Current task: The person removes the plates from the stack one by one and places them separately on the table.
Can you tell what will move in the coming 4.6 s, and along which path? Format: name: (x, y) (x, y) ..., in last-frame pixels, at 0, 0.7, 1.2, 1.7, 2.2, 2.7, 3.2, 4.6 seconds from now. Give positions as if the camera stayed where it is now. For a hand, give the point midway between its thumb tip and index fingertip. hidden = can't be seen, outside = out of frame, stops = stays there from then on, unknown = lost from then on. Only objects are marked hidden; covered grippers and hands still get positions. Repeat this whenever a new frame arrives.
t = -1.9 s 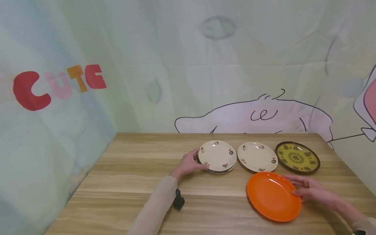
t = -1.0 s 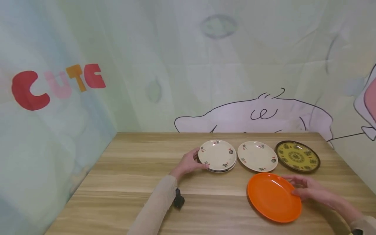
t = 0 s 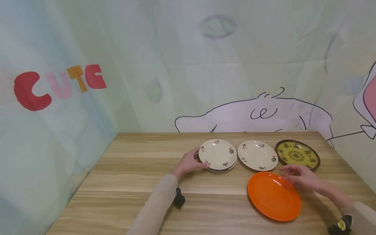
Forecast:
cream floral plate: (218, 154) (218, 154) (218, 154) (218, 154) (218, 154) (217, 154) (215, 154) (199, 149)
right hand: (272, 172) (239, 156) (228, 153) stops

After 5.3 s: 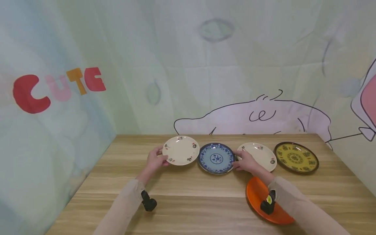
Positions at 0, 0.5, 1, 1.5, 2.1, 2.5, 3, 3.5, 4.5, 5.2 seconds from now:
cream floral plate: (181, 150) (176, 154) (176, 157) stops
left hand: (159, 151) (155, 156) (155, 158) (156, 159) (155, 159) (153, 155) (173, 149) (186, 151) (193, 155) (195, 155)

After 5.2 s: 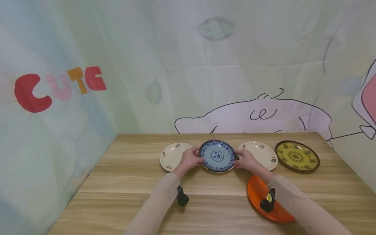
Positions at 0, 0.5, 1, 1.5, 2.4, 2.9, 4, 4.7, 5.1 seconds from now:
blue patterned plate: (217, 155) (217, 155) (215, 154) (206, 149) (179, 144) (158, 146) (142, 153) (141, 156) (142, 157)
left hand: (196, 154) (195, 153) (192, 151) (183, 147) (155, 146) (136, 149) (120, 159) (120, 163) (120, 164)

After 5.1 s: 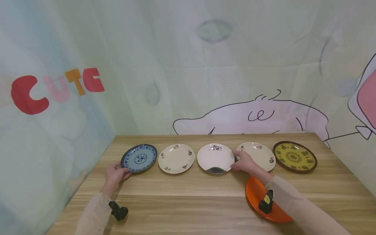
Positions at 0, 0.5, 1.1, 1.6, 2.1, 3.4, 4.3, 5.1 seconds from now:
white plate with dark green patch: (216, 158) (216, 158) (214, 158) (214, 158) (214, 158) (203, 163) (205, 161) (191, 175)
right hand: (224, 159) (223, 159) (222, 157) (222, 157) (223, 156) (213, 160) (216, 159) (202, 170)

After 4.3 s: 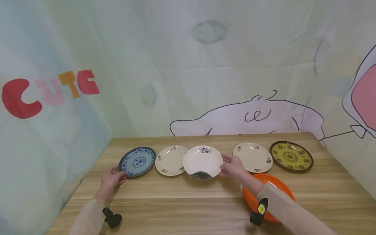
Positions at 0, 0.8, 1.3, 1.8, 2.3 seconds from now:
white plate with dark green patch: (203, 163) (189, 177) (179, 187) (175, 194) (172, 200)
right hand: (213, 160) (200, 172) (191, 180) (187, 185) (185, 189)

